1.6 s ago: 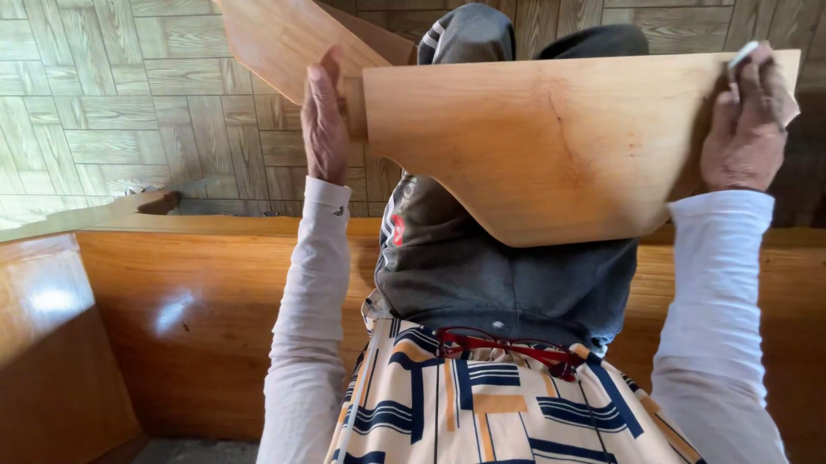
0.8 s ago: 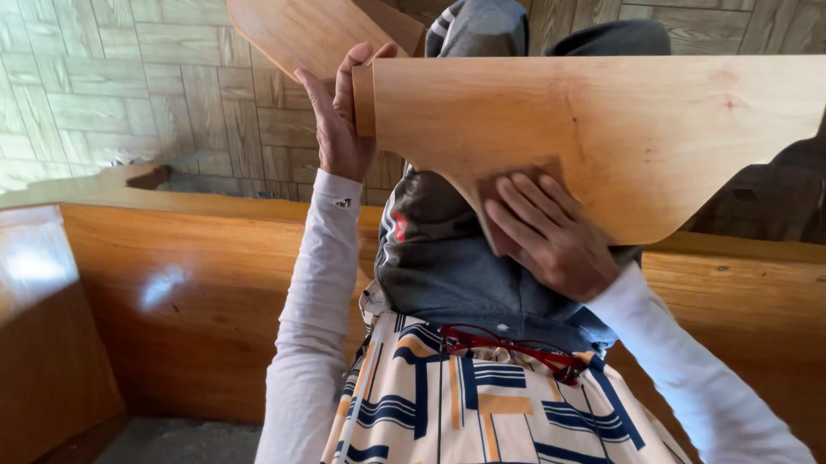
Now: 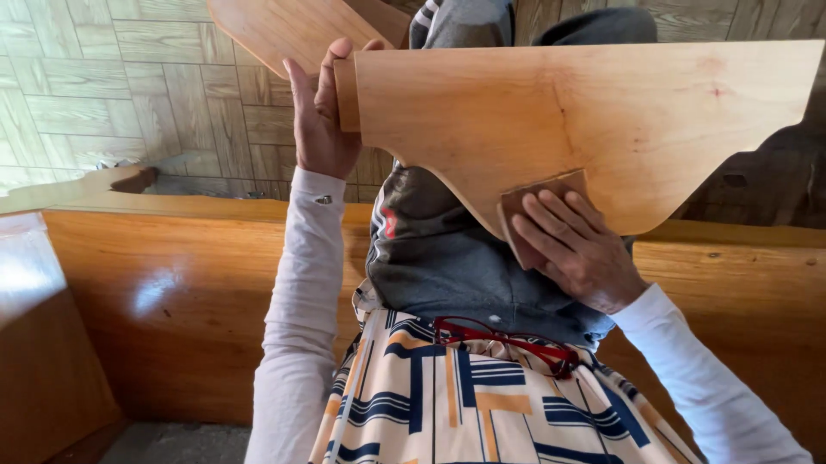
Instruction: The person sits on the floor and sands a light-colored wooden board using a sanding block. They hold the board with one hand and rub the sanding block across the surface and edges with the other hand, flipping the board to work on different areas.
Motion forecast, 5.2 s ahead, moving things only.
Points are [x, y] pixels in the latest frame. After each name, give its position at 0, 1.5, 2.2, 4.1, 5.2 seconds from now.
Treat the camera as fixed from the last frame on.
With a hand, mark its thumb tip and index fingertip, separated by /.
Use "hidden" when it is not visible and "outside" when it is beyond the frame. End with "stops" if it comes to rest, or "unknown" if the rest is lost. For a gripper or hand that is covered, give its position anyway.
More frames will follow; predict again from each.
light wooden board with curved edge: [570, 129] [589, 126] [602, 124] [576, 98] [581, 87]
brown sanding block: [545, 217] [486, 69] [490, 104] [717, 99] [585, 159]
left hand: [287, 64]/[345, 45] [377, 67]/[336, 24] [451, 66]/[431, 5] [462, 167]/[429, 58] [467, 166]/[433, 58]
right hand: [521, 255]/[509, 218] [477, 100]/[467, 61] [445, 152]/[458, 92] [673, 130]/[695, 89] [616, 162]/[618, 143]

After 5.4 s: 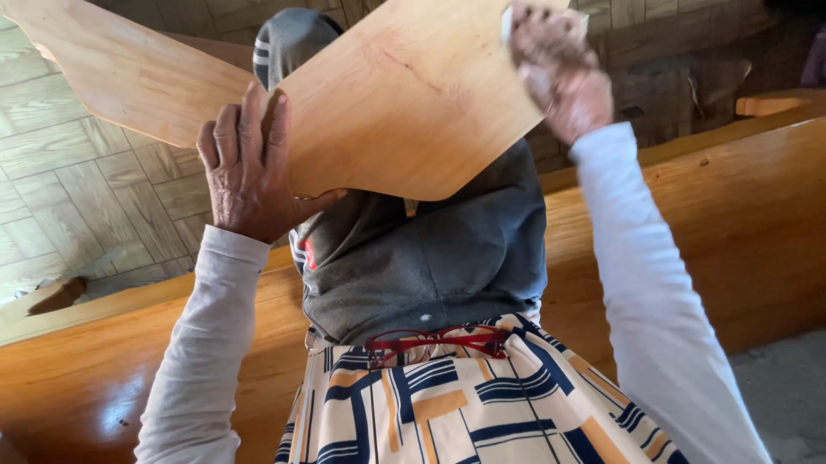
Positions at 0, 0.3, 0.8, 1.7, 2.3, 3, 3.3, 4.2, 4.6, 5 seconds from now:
brown sanding block: [542, 36] [412, 45] outside outside [427, 95] [455, 92] outside outside [376, 73] [341, 81]
left hand: [352, 190]/[276, 98] [302, 155]/[241, 83] [346, 84]/[290, 46] [332, 71]/[309, 37] [368, 62]/[338, 39] [336, 147]/[280, 88] [297, 155]/[250, 111] [234, 155]/[188, 99] [224, 160]/[184, 103] [178, 173]/[149, 108]
right hand: [524, 70]/[512, 30] [418, 37]/[404, 16] outside outside [440, 95]/[421, 68] [472, 79]/[443, 51] outside [439, 2]/outside [372, 103]/[357, 55] [327, 123]/[312, 68]

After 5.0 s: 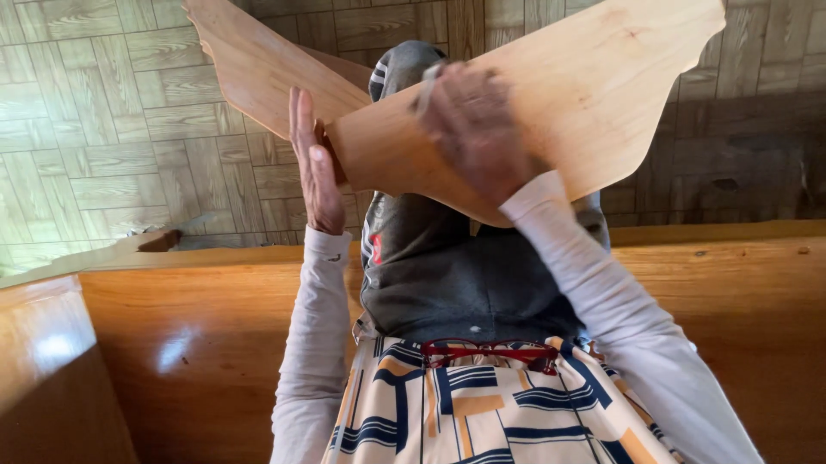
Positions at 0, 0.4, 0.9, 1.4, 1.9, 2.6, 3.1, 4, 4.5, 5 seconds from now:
light wooden board with curved edge: [523, 122] [515, 124] [512, 121] [513, 123] [512, 121] [521, 122] [516, 119] [507, 111] stops
brown sanding block: [454, 101] [405, 192] [360, 169] [355, 171] [653, 12] [619, 16] [509, 160] [532, 189] [496, 207] [493, 209]
left hand: [313, 150]/[302, 98] [294, 153]/[289, 113] [281, 146]/[284, 103] [293, 136]/[282, 102] [383, 147]/[344, 106] [395, 154]/[354, 106] [384, 99]/[380, 63] [436, 98]/[414, 52] [441, 98]/[419, 49] [444, 96]/[423, 51]
right hand: [434, 134]/[432, 87] [388, 223]/[371, 182] [342, 203]/[320, 161] [338, 204]/[319, 165] [596, 33]/outside [598, 22]/outside [488, 186]/[497, 133] [515, 216]/[523, 170] [482, 232]/[479, 187] [475, 232]/[476, 188]

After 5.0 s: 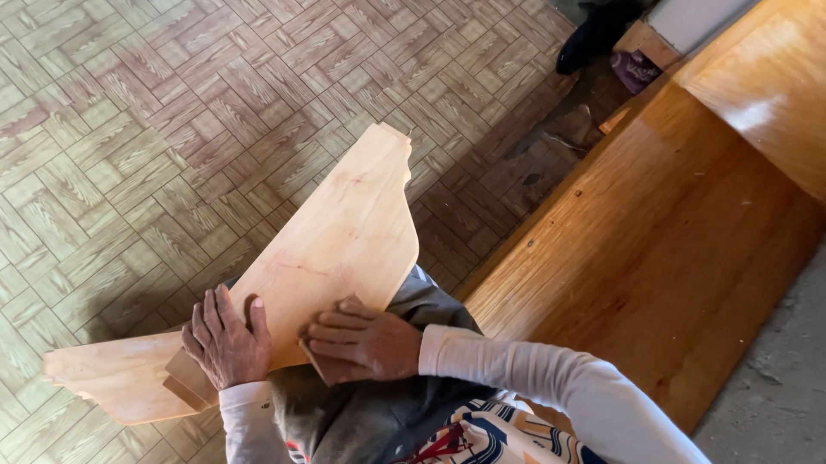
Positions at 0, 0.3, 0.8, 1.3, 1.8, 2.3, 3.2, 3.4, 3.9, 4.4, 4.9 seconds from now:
brown sanding block: [336, 348] [378, 254] [363, 257] [340, 288] [360, 207] [369, 259] [338, 272] [339, 365] [358, 349] [331, 262] [343, 216]
right hand: [334, 375]/[311, 345] [376, 284]/[361, 251] [377, 251]/[359, 251] [344, 287]/[320, 270] [349, 242]/[337, 211] [368, 291]/[349, 263] [343, 301]/[324, 283] [347, 393]/[314, 375] [364, 380]/[338, 355] [329, 295]/[311, 278] [349, 246]/[325, 220]

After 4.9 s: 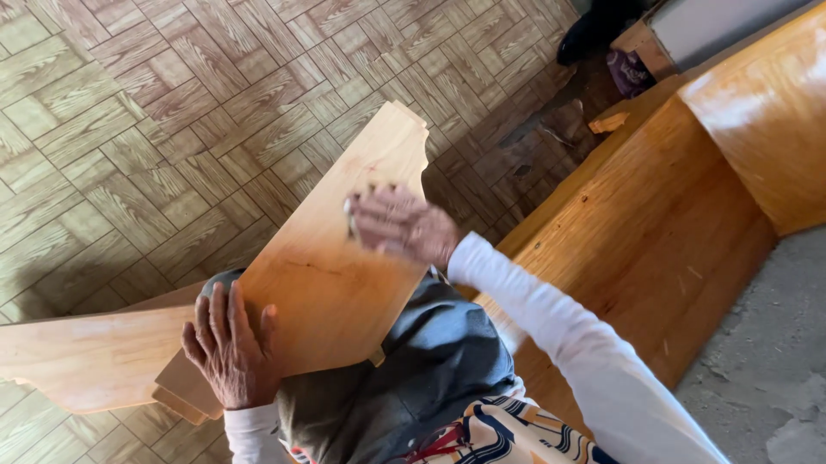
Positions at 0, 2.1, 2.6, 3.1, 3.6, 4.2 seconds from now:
brown sanding block: [372, 218] [407, 131] [345, 228] [315, 309] [372, 147] [274, 307]
left hand: [270, 309]/[233, 287] [277, 300]/[231, 278] [280, 301]/[234, 277] [264, 306]/[229, 282] [228, 326]/[191, 309] [185, 360]/[174, 327]
right hand: [374, 250]/[354, 222] [408, 161]/[396, 131] [347, 253]/[330, 227] [311, 332]/[295, 313] [360, 171]/[361, 129] [278, 341]/[256, 297]

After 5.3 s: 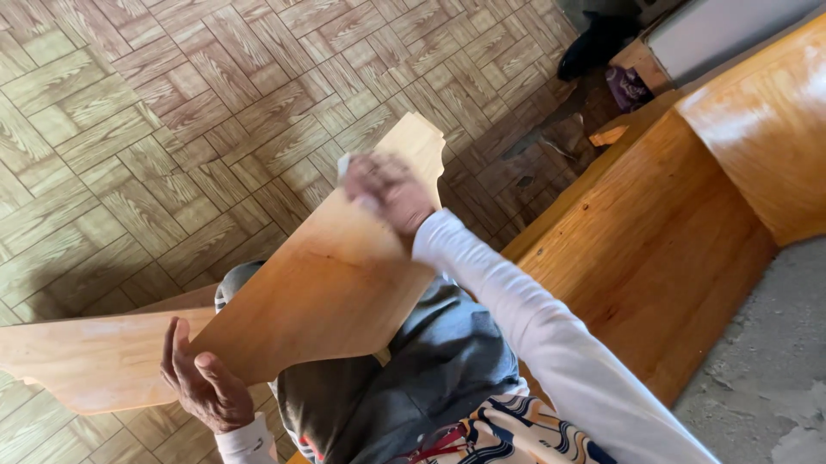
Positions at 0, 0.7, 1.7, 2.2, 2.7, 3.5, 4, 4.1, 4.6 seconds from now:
brown sanding block: [364, 178] [405, 146] [359, 207] [350, 199] [416, 138] [342, 202] [312, 296] [297, 327] [406, 154]
left hand: [201, 358]/[185, 324] [209, 344]/[192, 314] [221, 338]/[200, 312] [217, 339]/[198, 310] [222, 344]/[198, 313] [182, 367]/[165, 332] [187, 361]/[171, 325] [190, 358]/[173, 324] [226, 332]/[190, 320]
right hand: [371, 192]/[349, 164] [387, 161]/[403, 122] [351, 231]/[348, 185] [344, 229]/[345, 183] [396, 159]/[410, 122] [333, 236]/[325, 190] [311, 323]/[294, 276] [301, 362]/[276, 315] [396, 175]/[406, 132]

